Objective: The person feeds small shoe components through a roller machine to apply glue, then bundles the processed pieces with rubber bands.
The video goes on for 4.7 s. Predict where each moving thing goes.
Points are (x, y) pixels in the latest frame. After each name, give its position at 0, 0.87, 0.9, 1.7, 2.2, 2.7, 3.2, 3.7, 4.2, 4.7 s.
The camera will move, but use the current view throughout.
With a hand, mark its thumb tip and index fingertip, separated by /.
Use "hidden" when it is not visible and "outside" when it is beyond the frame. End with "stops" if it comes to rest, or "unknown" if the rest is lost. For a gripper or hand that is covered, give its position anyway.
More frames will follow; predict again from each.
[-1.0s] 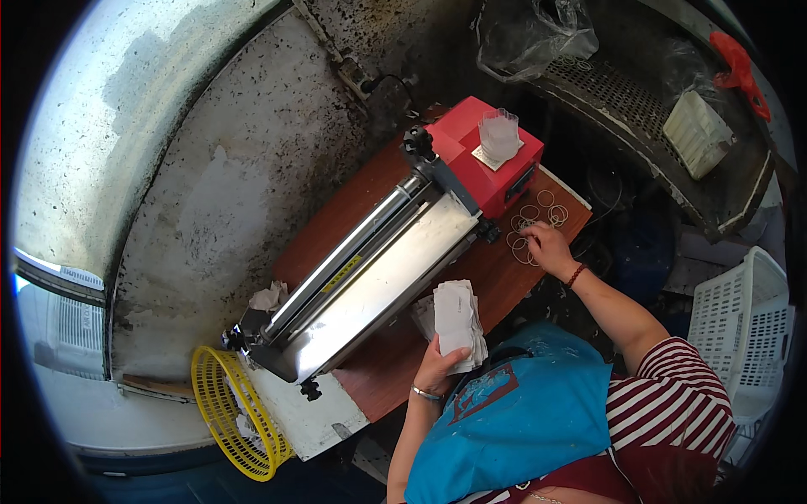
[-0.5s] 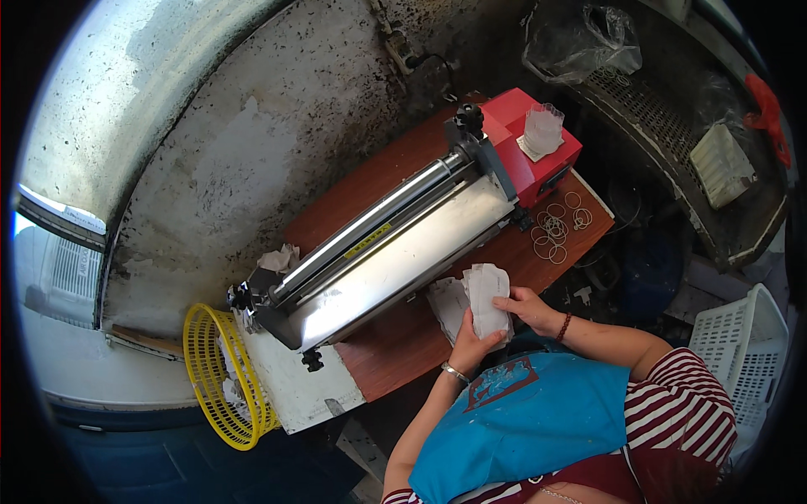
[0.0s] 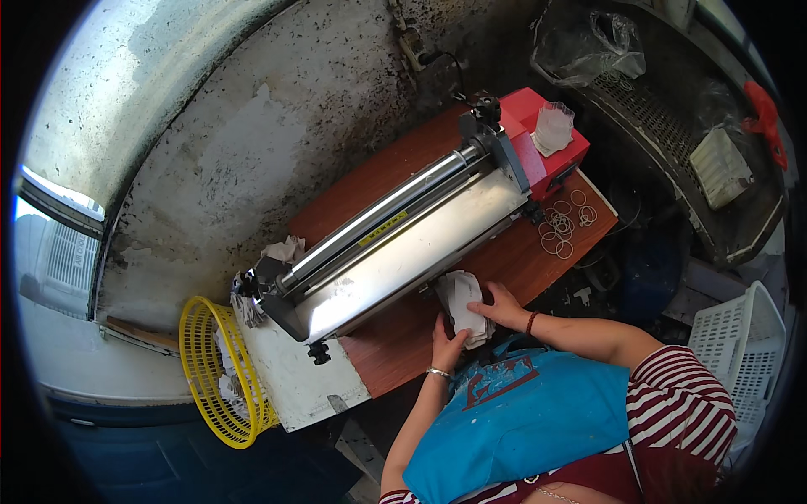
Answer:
thick stack of white shoe pieces: (467, 306) (493, 287) (494, 286) (503, 275) (502, 277) (503, 276) (502, 275) stops
thin stack of white shoe pieces: hidden hidden hidden hidden hidden hidden hidden (489, 292) (455, 306) (456, 307)
left hand: (469, 331)/(441, 311) (494, 293)/(476, 287) (492, 291)/(477, 285) (507, 301)/(488, 287) (507, 302)/(492, 286) (506, 302)/(491, 286) (508, 301)/(495, 284) (487, 308)/(477, 294) (443, 323)/(443, 318) (417, 357)/(417, 340)
right hand: (471, 308)/(481, 287) (495, 280)/(500, 262) (495, 280)/(500, 263) (512, 291)/(517, 262) (513, 292)/(518, 267) (514, 288)/(517, 264) (511, 288)/(515, 268) (503, 301)/(503, 282) (472, 304)/(465, 292) (477, 311)/(473, 300)

